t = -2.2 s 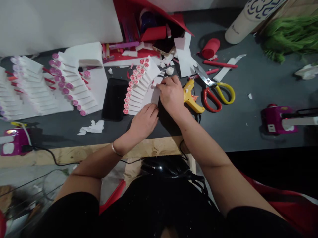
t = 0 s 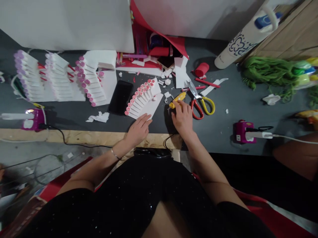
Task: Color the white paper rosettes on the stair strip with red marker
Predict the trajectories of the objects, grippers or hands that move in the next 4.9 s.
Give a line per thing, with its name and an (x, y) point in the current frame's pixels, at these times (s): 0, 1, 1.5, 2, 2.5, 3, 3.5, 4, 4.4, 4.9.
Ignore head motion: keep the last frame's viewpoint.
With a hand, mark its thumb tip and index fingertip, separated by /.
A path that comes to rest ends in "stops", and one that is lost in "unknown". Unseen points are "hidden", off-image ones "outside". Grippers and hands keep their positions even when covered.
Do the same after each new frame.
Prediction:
pink marker: hidden hidden hidden hidden hidden (161, 85) (167, 104) (169, 107) (184, 96) (177, 100)
left hand: (146, 127)/(152, 123) (145, 128)/(146, 127) (159, 126)/(160, 127) (158, 129)/(156, 133) (158, 128)/(158, 130) (152, 111)/(152, 119) (160, 118)/(156, 122) (158, 117)/(156, 123) (153, 117)/(151, 123) (157, 114)/(157, 117)
right hand: (174, 112)/(171, 102) (159, 109)/(161, 114) (146, 51)/(142, 54) (137, 54)/(140, 50) unknown

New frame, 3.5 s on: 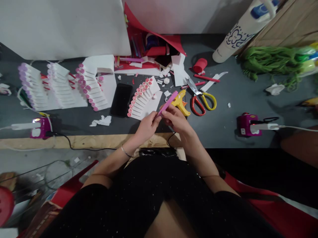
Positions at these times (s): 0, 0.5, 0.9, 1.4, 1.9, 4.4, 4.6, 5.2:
pink marker: (168, 103) (170, 105) (184, 93) (177, 98) (172, 100) hidden hidden hidden
red marker: hidden hidden hidden hidden hidden hidden (143, 50) (167, 111)
left hand: (162, 117)/(158, 122) (160, 117)/(158, 122) (155, 117)/(153, 123) (158, 114)/(158, 117) (158, 113)/(158, 115) (158, 116)/(160, 114) (158, 115)/(159, 116) (160, 111)/(153, 112)
right hand: (161, 109)/(161, 111) (168, 102)/(165, 108) (190, 84)/(179, 95) (176, 92)/(173, 98) (172, 94)/(168, 101) (133, 51)/(136, 47) (145, 55)/(148, 60) (174, 114)/(174, 112)

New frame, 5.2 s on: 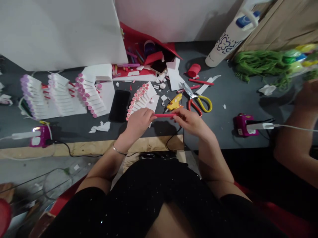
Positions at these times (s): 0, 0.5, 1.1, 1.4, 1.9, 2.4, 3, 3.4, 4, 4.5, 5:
red marker: (164, 116) (202, 98) (160, 113) stops
left hand: (157, 116)/(151, 116) (156, 120)/(153, 122) (157, 134)/(154, 129) (157, 135)/(154, 130) (158, 136)/(156, 131) stops
right hand: (171, 118)/(171, 116) (192, 95)/(185, 104) (155, 110)/(156, 110) stops

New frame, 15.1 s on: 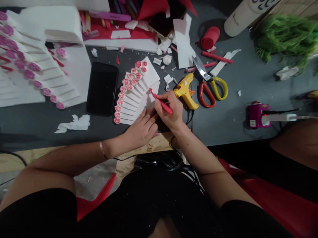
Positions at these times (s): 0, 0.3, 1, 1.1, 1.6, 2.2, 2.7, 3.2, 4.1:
red marker: (162, 103) (163, 102) (163, 103) (162, 103) (163, 102) (161, 102) (181, 93) (187, 110) (185, 121)
left hand: (158, 133)/(156, 129) (159, 133)/(155, 128) (158, 133)/(155, 129) (158, 133)/(156, 129) (159, 133)/(155, 129) (159, 134)/(156, 128) (162, 142)/(156, 135) (160, 132)/(156, 130) (158, 130)/(159, 128)
right hand: (156, 100)/(157, 101) (157, 99)/(158, 100) (155, 100)/(156, 100) (155, 100)/(156, 100) (155, 100)/(156, 99) (155, 100)/(156, 99) (173, 95)/(176, 87) (180, 108)/(179, 105) (187, 121)/(182, 122)

